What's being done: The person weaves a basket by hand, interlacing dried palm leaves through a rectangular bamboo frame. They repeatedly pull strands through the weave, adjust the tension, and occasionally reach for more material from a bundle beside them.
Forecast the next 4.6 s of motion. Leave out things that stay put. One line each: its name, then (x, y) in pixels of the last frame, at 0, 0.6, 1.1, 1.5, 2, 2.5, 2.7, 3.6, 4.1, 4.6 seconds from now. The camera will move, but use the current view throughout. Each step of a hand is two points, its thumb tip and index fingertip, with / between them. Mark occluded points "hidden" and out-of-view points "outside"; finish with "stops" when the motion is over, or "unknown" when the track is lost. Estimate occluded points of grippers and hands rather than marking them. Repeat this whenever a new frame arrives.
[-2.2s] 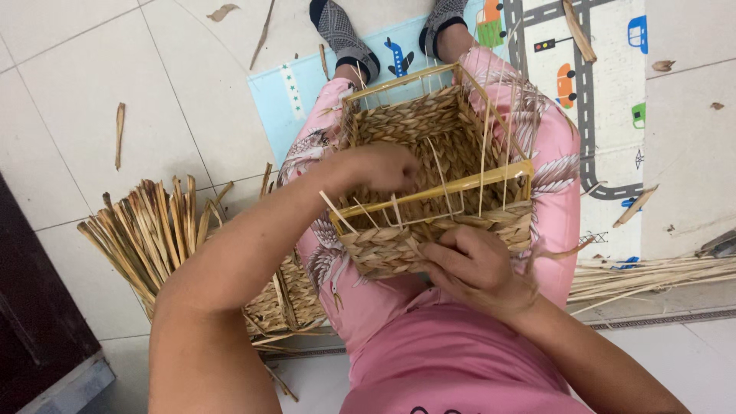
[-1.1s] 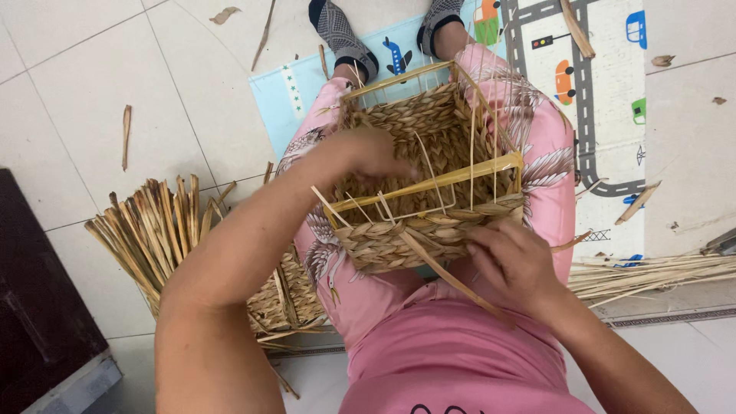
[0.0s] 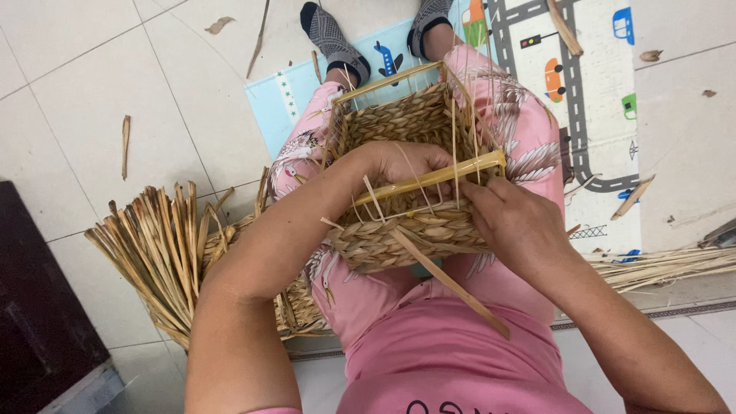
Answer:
partly woven basket with rectangular frame: (414, 173) (405, 184) (404, 188) (406, 192) (412, 189) (402, 184) (404, 182) (408, 181) (399, 180) (399, 183)
flat tan dried leaf strand: (451, 283) (451, 283) (444, 276) (459, 271) (450, 258) (454, 273) (450, 238) hidden hidden hidden
left hand: (448, 199)/(459, 200) (345, 106)/(344, 88) (388, 240)/(390, 228) (407, 226)/(418, 214) (402, 219)/(413, 216) (412, 203)/(418, 192) (412, 206)/(419, 193) (419, 203)/(417, 195) (422, 196)/(414, 193) (434, 203)/(439, 189)
right hand: (474, 210)/(465, 186) (462, 225)/(454, 210) (472, 206)/(465, 195) (452, 205)/(450, 189) (393, 328)/(390, 312) (526, 220)/(532, 197) (452, 244)/(457, 231) (457, 208)/(447, 221) (466, 200)/(463, 196) (470, 213)/(474, 204)

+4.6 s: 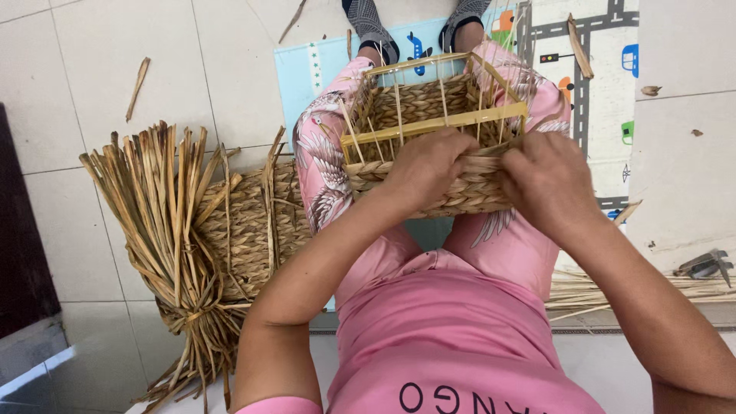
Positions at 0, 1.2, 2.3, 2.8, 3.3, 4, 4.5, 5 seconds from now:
partly woven basket with rectangular frame: (435, 138) (433, 137) (426, 136) (426, 136) (432, 133) (473, 122) (475, 127) (470, 131)
thin pale dried leaf strand: hidden hidden hidden hidden hidden hidden (273, 198) (240, 213)
left hand: (466, 163)/(473, 150) (464, 154)/(466, 144) (486, 155)/(491, 146) (489, 151)/(487, 145) (492, 157)/(496, 147) (385, 138)/(381, 119) (280, 236)/(278, 235) (260, 247)/(256, 246)
right hand: (500, 175)/(508, 164) (483, 200)/(480, 180) (506, 176)/(521, 159) (513, 153)/(511, 135) (544, 159)/(539, 151) (563, 138)/(562, 132) (507, 185)/(514, 180) (459, 212)/(466, 206)

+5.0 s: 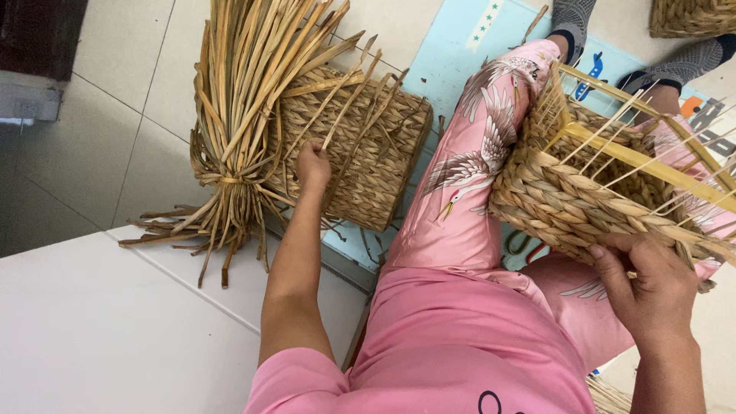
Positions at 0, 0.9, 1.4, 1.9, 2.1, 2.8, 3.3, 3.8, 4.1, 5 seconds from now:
partly woven basket with rectangular frame: (613, 175) (613, 170) (618, 171) (642, 176) stops
long dried leaf strand: (322, 106) (322, 106) (322, 106) (333, 83) (324, 100) (486, 165) (567, 241) (577, 245) (578, 232) outside
brown dried leaf strand with curled tip: (359, 140) (378, 132) (385, 142) (397, 142) stops
thin pale dried leaf strand: (345, 109) (372, 134) stops
left hand: (323, 152)/(318, 148) (372, 150)/(366, 150) (374, 137)/(372, 143) (335, 96)/(334, 96) (316, 123)/(306, 103) (482, 202)/(497, 192) (522, 186)/(527, 168) (515, 203)/(534, 184) (524, 197)/(536, 184) (564, 190)/(570, 178)
right hand: (595, 247)/(605, 247) (555, 245)/(560, 237) (537, 248)/(539, 235) (545, 252)/(546, 242) (537, 252)/(540, 242) (544, 224)/(555, 187) (564, 237)/(545, 229) (563, 244)/(541, 233) (545, 247)/(543, 228) (700, 328)/(724, 278)

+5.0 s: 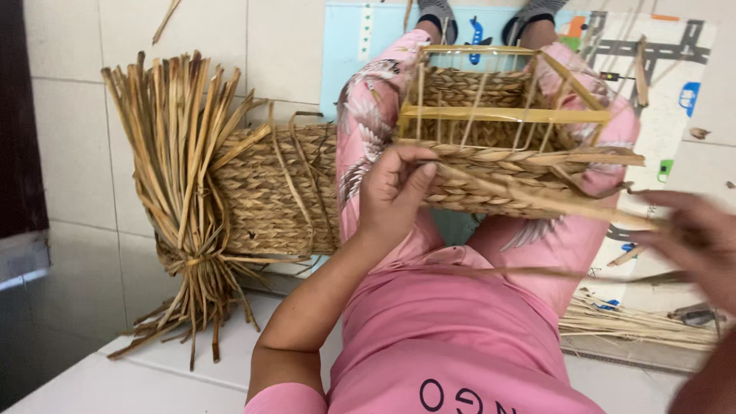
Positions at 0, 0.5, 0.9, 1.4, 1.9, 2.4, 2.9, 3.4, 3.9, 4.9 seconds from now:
partly woven basket with rectangular frame: (504, 132) (504, 132) (489, 129) (483, 124) (485, 122) (482, 122) (482, 127) (474, 128) (486, 122) (498, 122)
long dried leaf strand: (563, 205) (588, 195) (587, 164) (661, 184) (622, 162) (604, 115) (597, 92) (566, 82) (556, 115) (680, 182)
left hand: (434, 169)/(435, 157) (572, 194)/(576, 181) (551, 157)/(555, 146) (544, 148)/(546, 145) (560, 162)/(562, 143) (557, 148)/(559, 137) (548, 149)/(556, 141) (548, 155)/(553, 150) (549, 153)/(558, 148) (602, 159)/(612, 154)
right hand: (591, 249)/(589, 197) (580, 207)/(587, 187) (594, 177)/(595, 165) (554, 167)/(563, 155) (581, 169)/(598, 166) (563, 171)/(591, 158) (575, 136)/(579, 131) (578, 142)/(578, 140) (601, 142)/(600, 119) (733, 195)/(709, 201)

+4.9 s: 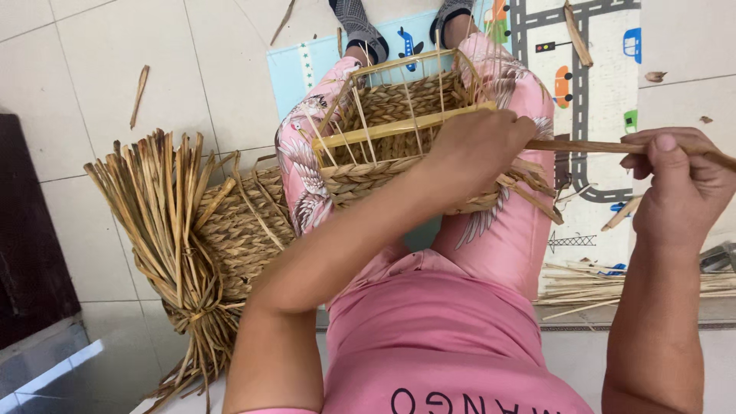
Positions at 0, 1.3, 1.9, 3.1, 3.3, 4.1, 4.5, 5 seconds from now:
partly woven basket with rectangular frame: (408, 133) (396, 141) (462, 164) (465, 135) (461, 134) stops
long dried leaf strand: (598, 146) (540, 109) (549, 275) (475, 176) (472, 154) (497, 145) (499, 154) (489, 153)
left hand: (510, 145)/(518, 138) (482, 136)/(484, 131) (370, 249)/(382, 237) (349, 173)/(345, 161) (347, 171)/(344, 158) (360, 165)/(359, 161) (367, 157)/(357, 156) (375, 153)/(377, 147)
right hand: (659, 144)/(640, 155) (484, 177)/(493, 173) (628, 89)/(626, 75) (369, 161)/(360, 149) (392, 157)/(382, 164) (425, 174)/(436, 127) (387, 173)/(388, 169) (370, 207)/(333, 196)

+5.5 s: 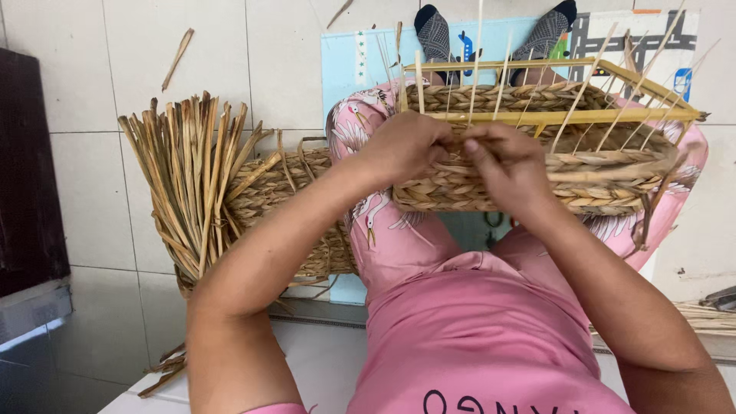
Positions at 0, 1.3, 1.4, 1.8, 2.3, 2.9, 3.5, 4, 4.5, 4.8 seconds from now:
partly woven basket with rectangular frame: (541, 138) (531, 141) (529, 144) (519, 144) (514, 147) (522, 143) (522, 143) (522, 143) (522, 143) (529, 143)
brown dried leaf strand with curled tip: (308, 167) (308, 167) (308, 167) (308, 167) (322, 206) (308, 213) (407, 212) (499, 175) (526, 186) (549, 199)
left hand: (442, 156)/(447, 149) (430, 152)/(434, 150) (434, 152)/(435, 149) (297, 136)/(297, 136) (329, 209)/(319, 212) (323, 180)/(323, 183) (400, 196)/(400, 190) (346, 168)/(345, 161) (424, 185)/(425, 181) (436, 172)/(434, 164)
right hand: (466, 149)/(462, 140) (475, 169)/(482, 167) (474, 168)/(491, 168) (512, 172)/(536, 158) (467, 207)/(474, 194) (425, 235)/(420, 216) (480, 231)/(480, 223) (637, 180)/(650, 164) (542, 207)/(557, 166) (468, 184)/(467, 172)

